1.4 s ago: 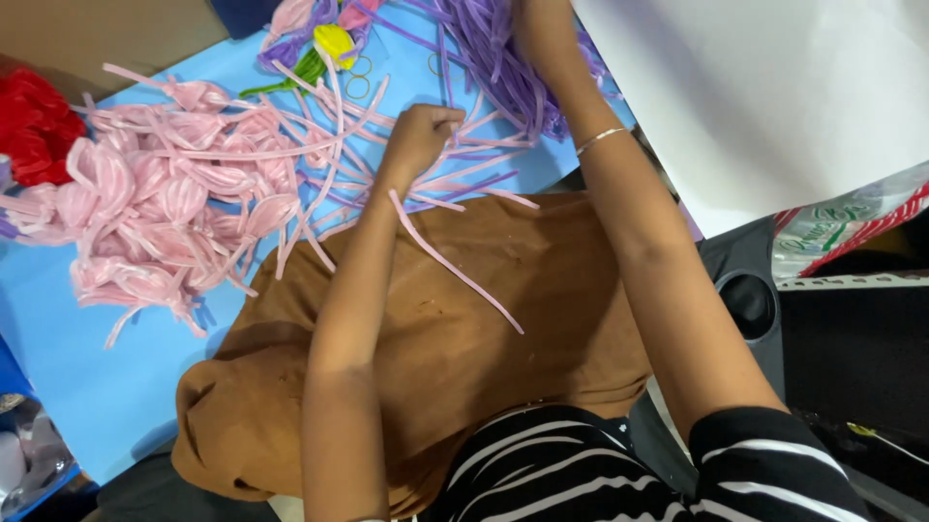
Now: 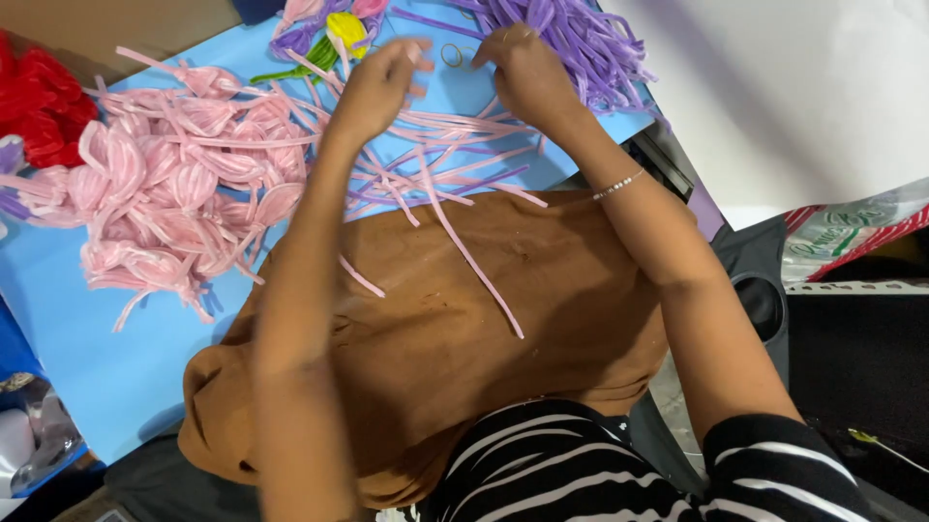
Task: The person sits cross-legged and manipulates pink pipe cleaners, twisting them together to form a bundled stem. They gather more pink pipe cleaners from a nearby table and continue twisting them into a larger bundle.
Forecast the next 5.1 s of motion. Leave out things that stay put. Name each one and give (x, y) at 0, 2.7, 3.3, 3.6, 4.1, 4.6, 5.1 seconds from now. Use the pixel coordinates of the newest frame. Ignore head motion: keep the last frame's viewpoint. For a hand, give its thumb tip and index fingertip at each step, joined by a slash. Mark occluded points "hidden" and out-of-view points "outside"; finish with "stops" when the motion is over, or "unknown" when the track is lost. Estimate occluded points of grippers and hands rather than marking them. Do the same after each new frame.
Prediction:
bundle of pink pipe cleaners: (428, 142) hidden (395, 63) (370, 82) (388, 54) (375, 60) (281, 106)
left hand: (418, 62)/(433, 67) (216, 68)/(235, 68) (310, 119)/(323, 99) (327, 142)/(335, 116) (316, 135)/(325, 112) (296, 93)/(327, 57) (281, 90)/(305, 88)

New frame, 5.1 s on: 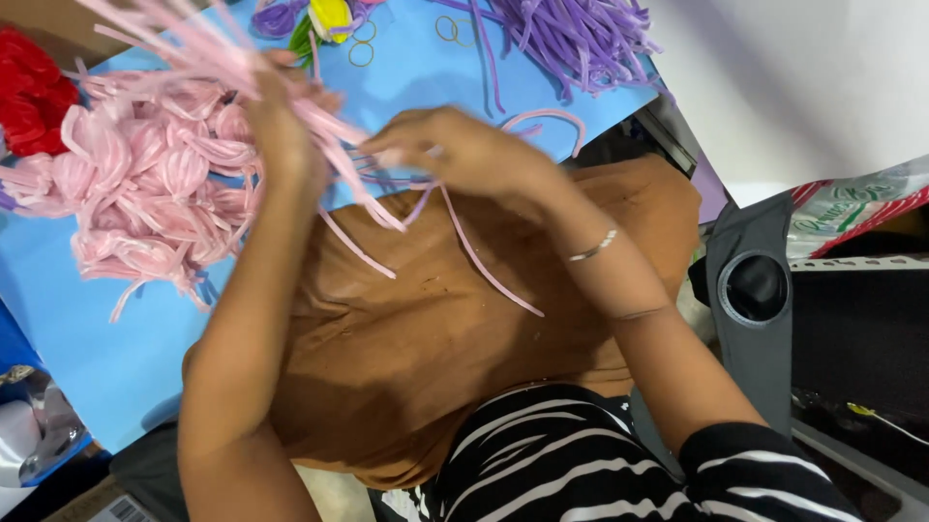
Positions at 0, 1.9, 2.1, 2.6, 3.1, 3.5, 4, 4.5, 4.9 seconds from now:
bundle of pink pipe cleaners: (269, 84) (157, 84) (175, 83) (191, 91) (213, 91) (223, 92) (169, 89) (291, 81) (265, 87)
curved pink pipe cleaner: (540, 113) (540, 113) (540, 113) (540, 113) (540, 113) (461, 137) (452, 45) (427, 85) hidden
purple pipe cleaner: (489, 61) hidden outside (488, 10) hidden hidden hidden hidden hidden
left hand: (268, 67)/(293, 64) (105, 54)/(169, 49) (128, 50)/(187, 50) (152, 51)/(201, 53) (196, 49)/(235, 55) (192, 47)/(228, 61) (93, 44)/(147, 36) (262, 73)/(328, 65) (270, 56)/(293, 80)

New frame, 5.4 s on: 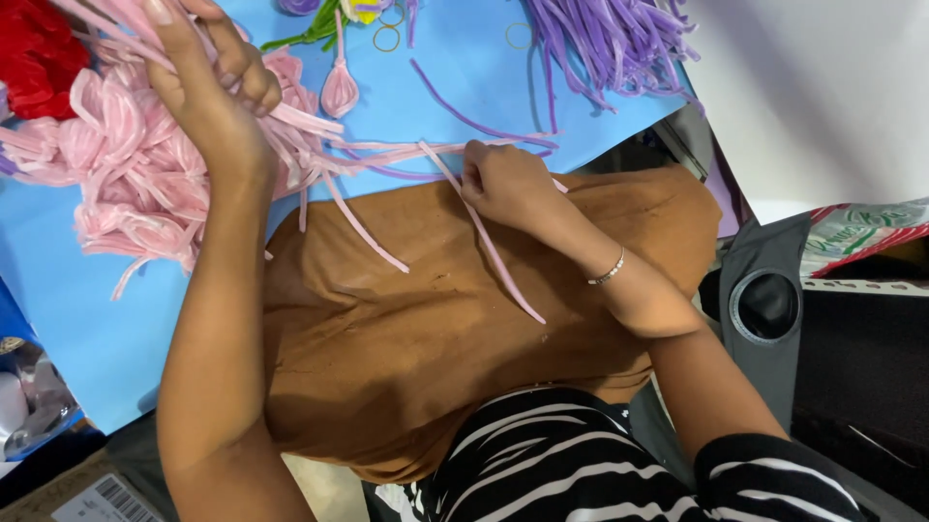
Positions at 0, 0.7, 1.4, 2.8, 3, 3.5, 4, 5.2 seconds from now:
bundle of pink pipe cleaners: (203, 58) (328, 83) (202, 54) (249, 70) (200, 62) (102, 81) (71, 96) (155, 119)
long pink pipe cleaner: (483, 235) (483, 235) (483, 235) (483, 235) (483, 235) (483, 235) (472, 244) (623, 160)
few purple pipe cleaners: (428, 174) (451, 127) (510, 9) hidden hidden hidden hidden hidden
few pink pipe cleaners: (414, 151) (414, 151) (414, 151) (414, 151) (457, 135) (522, 33) (440, 236) (659, 196)
left hand: (156, 12)/(215, 28) (363, 78)/(364, 77) (186, 21)/(233, 43) (230, 24)/(266, 49) (182, 30)/(213, 35) outside/(77, 67) outside/(25, 111) (92, 47)/(145, 88)
right hand: (473, 178)/(478, 179) (509, 119)/(485, 107) (552, 43)/(552, 27) (524, 59)/(519, 51) (476, 152)/(464, 135) (530, 87)/(540, 93) (487, 254)/(490, 252) (602, 125)/(619, 75)

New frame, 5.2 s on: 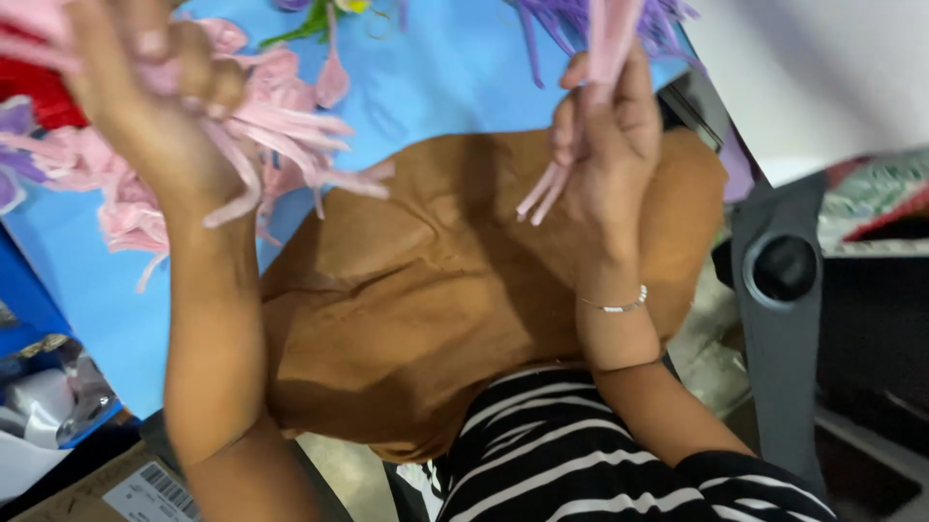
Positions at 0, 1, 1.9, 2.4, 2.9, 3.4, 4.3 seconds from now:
bundle of pink pipe cleaners: (160, 80) (577, 332) (556, 368) (559, 360) (556, 363) (632, 445) (632, 445)
folded pink pipe cleaner: hidden hidden hidden hidden (579, 249) (527, 323) (505, 357)
left hand: (100, 4)/(150, 48) (529, 302)/(476, 260) (511, 345)/(486, 312) (562, 363)/(546, 316) (539, 364)/(529, 329) (562, 337)/(567, 310) (457, 270)/(483, 245)
right hand: (587, 82)/(602, 32) (545, 293)/(549, 259) (525, 315)/(530, 275) (520, 319)/(526, 276) (594, 306)/(580, 287) (577, 349)/(566, 336) (577, 474)/(554, 456)

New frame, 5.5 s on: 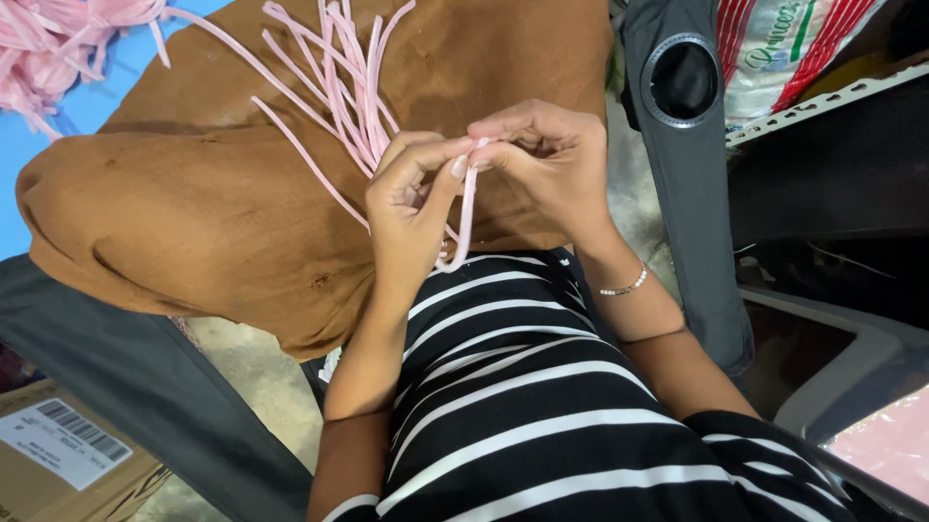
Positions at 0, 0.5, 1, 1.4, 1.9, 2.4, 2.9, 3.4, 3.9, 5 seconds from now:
folded pink pipe cleaner: (467, 203) (475, 150) (414, 164) (411, 151) (415, 151) (429, 161) (443, 173) (441, 171) (467, 178) (457, 140)
left hand: (461, 158)/(469, 144) (463, 155)/(477, 152) (390, 118)/(408, 102) (378, 120)/(391, 106) (389, 125)/(412, 112) (414, 131)/(432, 131) (431, 136)/(447, 122) (434, 131)/(447, 116) (460, 135)/(475, 119) (462, 144)/(471, 123)
right hand: (467, 153)/(476, 131) (468, 131)/(476, 117) (436, 222)/(441, 212) (448, 197)/(457, 196) (453, 202)/(465, 181) (460, 227)/(458, 207) (474, 242)/(466, 227) (469, 237)/(466, 230) (472, 184)/(458, 196) (462, 171)/(486, 141)

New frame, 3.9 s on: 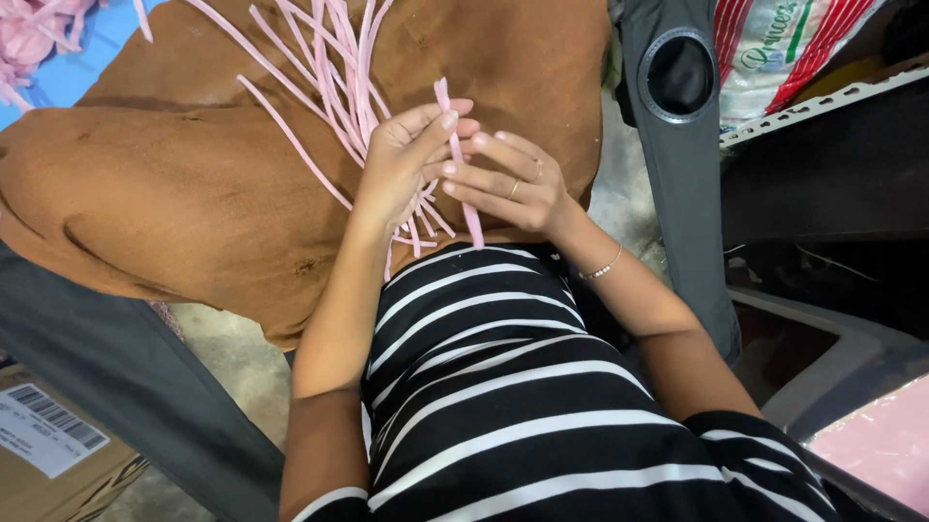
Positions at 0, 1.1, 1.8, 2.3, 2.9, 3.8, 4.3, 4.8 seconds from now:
folded pink pipe cleaner: (459, 162) (449, 123) (451, 142) (451, 156) (438, 135) (434, 162) (404, 99) (467, 134)
pink pipe cleaner: hidden hidden hidden hidden hidden (409, 101) (450, 166) (485, 185)
left hand: (452, 117)/(468, 102) (453, 127)/(464, 106) (463, 159)/(460, 121) (456, 145)/(451, 108) (443, 145)/(454, 124) (419, 147)/(438, 151) (402, 83)/(417, 76) (472, 137)/(493, 133)
right hand: (463, 169)/(448, 180) (454, 155)/(478, 126) (475, 148)/(478, 156) (457, 187)/(460, 192) (447, 164)/(448, 175) (448, 185)/(432, 193) (496, 251)/(485, 247) (476, 168)/(473, 178)

